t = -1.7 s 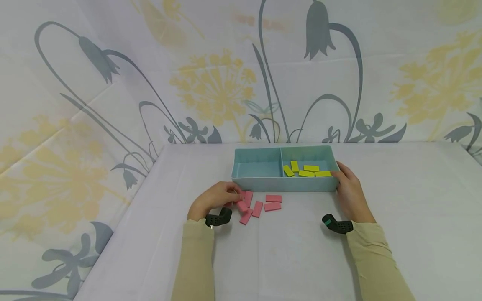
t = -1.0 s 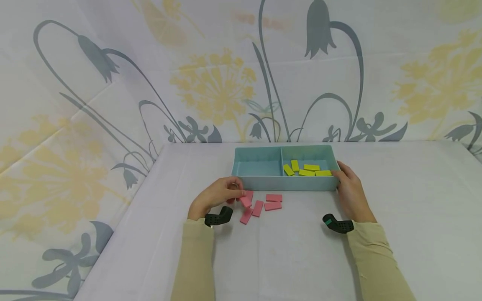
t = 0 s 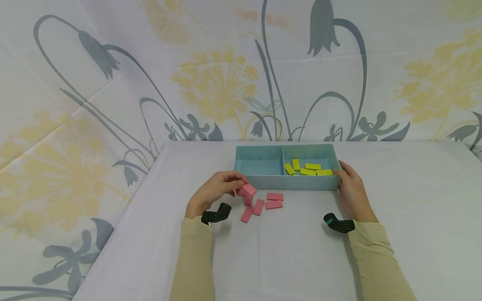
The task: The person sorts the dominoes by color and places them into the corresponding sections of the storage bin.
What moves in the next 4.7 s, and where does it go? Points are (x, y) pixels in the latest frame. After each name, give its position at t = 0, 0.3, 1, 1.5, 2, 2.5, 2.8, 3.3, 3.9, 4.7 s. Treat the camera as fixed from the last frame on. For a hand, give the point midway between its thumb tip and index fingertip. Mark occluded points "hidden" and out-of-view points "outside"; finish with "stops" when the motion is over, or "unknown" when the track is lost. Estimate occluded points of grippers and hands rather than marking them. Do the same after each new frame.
pink domino: (249, 189) (250, 186) (253, 172) (256, 169) (256, 167) (259, 171) stops
left hand: (247, 183) (248, 180) (250, 171) (252, 169) (253, 168) (253, 169) (251, 168) (250, 171) (253, 180) (252, 189)

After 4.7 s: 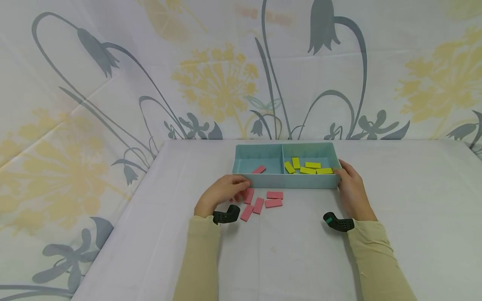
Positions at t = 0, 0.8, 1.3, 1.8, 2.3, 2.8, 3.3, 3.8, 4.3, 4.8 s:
pink domino: (249, 196) (255, 199) (255, 203) (255, 204) (254, 200) (256, 196) (257, 189) (255, 183) (254, 177) (248, 169)
left hand: (252, 187) (258, 195) (256, 199) (254, 199) (254, 193) (256, 190) (256, 183) (253, 177) (251, 174) (246, 167)

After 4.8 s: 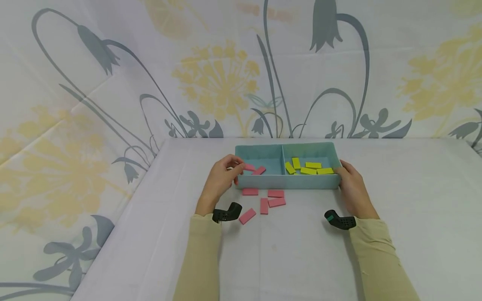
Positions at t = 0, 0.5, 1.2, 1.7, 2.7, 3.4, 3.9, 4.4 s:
left hand: (247, 165) (247, 164) (247, 163) (247, 164) (253, 179) (265, 192) (268, 198) (270, 199)

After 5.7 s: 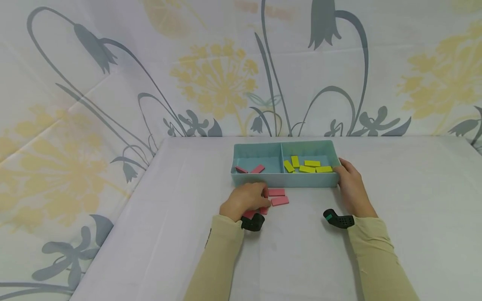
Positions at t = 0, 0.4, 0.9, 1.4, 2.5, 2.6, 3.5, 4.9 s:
pink domino: (264, 210) (262, 210) (260, 208) (261, 205) (264, 197) (264, 196) (262, 184) (256, 171)
left hand: (268, 201) (269, 202) (267, 199) (265, 197) (267, 192) (267, 191) (264, 178) (254, 167)

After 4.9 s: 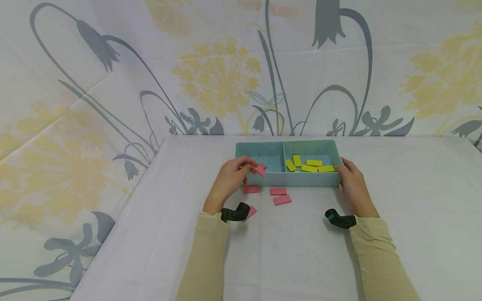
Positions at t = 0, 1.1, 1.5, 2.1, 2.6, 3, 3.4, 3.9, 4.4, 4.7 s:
pink domino: (258, 170) (255, 164) (254, 161) (251, 162) stops
left hand: (256, 165) (251, 160) (251, 159) (250, 156) (250, 155) (252, 158) (252, 159) (257, 161) (263, 164) (271, 173)

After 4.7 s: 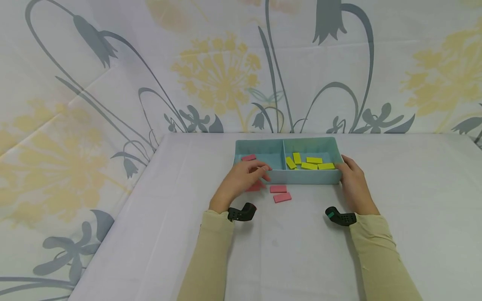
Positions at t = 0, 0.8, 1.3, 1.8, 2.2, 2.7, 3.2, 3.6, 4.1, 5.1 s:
pink domino: (282, 197) (282, 197) (285, 201) (284, 204) (282, 206) (279, 205) (277, 201) (276, 197) (279, 185) (269, 175)
left hand: (271, 171) (280, 188) (289, 195) (289, 203) (285, 204) (283, 201) (281, 198) (281, 192) (283, 181) (273, 167)

